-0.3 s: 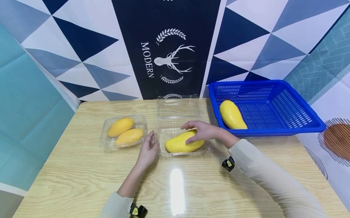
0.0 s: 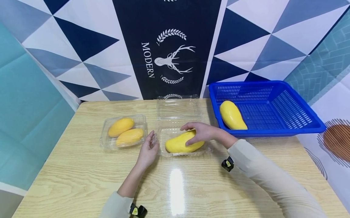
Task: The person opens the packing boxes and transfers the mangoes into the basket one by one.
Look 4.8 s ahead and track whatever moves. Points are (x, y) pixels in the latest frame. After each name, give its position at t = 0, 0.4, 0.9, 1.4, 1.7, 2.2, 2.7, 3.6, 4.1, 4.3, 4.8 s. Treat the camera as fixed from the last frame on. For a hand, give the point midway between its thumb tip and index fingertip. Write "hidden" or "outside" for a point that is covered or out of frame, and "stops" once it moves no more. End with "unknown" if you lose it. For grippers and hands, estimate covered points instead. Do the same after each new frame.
large yellow mango: (186, 142) (186, 142) (185, 142) (184, 143) (183, 143) (183, 142) (183, 137) (185, 130) (187, 126) (187, 125) (190, 121)
right hand: (188, 137) (187, 139) (187, 141) (186, 143) (185, 143) (185, 141) (185, 135) (187, 127) (189, 123) (190, 122) (193, 117)

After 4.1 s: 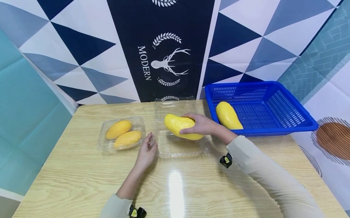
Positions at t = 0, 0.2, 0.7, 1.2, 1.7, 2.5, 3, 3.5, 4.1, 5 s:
large yellow mango: (184, 127) (184, 126) (187, 122) (191, 116) (197, 112) (206, 106) (212, 105) (219, 104) (226, 104) (232, 105)
right hand: (186, 124) (187, 123) (189, 118) (194, 112) (200, 107) (211, 101) (218, 100) (224, 99) (231, 99) (239, 99)

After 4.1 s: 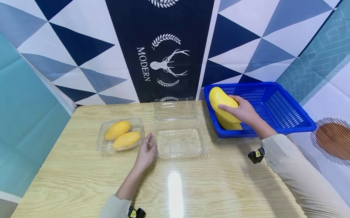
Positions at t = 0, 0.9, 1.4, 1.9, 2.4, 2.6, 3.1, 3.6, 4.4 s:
large yellow mango: (225, 105) (231, 105) (236, 106) (240, 107) (243, 108) (245, 109) (246, 109) (247, 110) (248, 112)
right hand: (230, 100) (238, 100) (242, 100) (247, 102) (250, 103) (251, 103) (253, 104) (254, 105) (255, 106)

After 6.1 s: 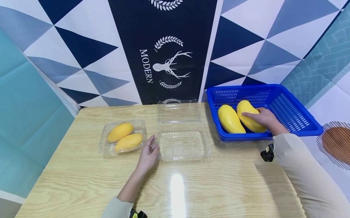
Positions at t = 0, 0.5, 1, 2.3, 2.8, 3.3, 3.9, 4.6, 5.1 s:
left hand: (162, 141) (162, 140) (162, 140) (161, 139) (159, 137) (158, 136) (156, 136) (156, 138) (154, 141)
right hand: (256, 113) (257, 114) (256, 115) (259, 115) (259, 114) (261, 113) (261, 112) (261, 110) (260, 106)

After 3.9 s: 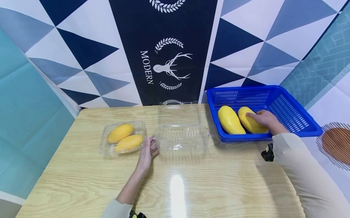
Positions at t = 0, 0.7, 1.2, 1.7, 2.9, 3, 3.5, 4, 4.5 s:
left hand: (157, 137) (156, 139) (154, 141) (150, 145) (125, 147) (122, 147) (104, 147) (96, 146) (97, 146)
right hand: (261, 113) (261, 111) (260, 107) (257, 104) (242, 102) (241, 102) (236, 102) (228, 102) (220, 102)

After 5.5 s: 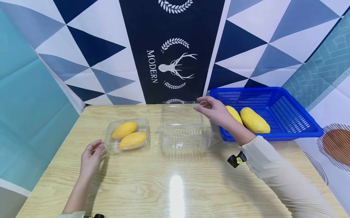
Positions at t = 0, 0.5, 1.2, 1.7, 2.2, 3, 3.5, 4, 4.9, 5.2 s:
right hand: (202, 103) (189, 105) (172, 109) (159, 112) (146, 116) (128, 128) (126, 133) (124, 135) (121, 141) (122, 142)

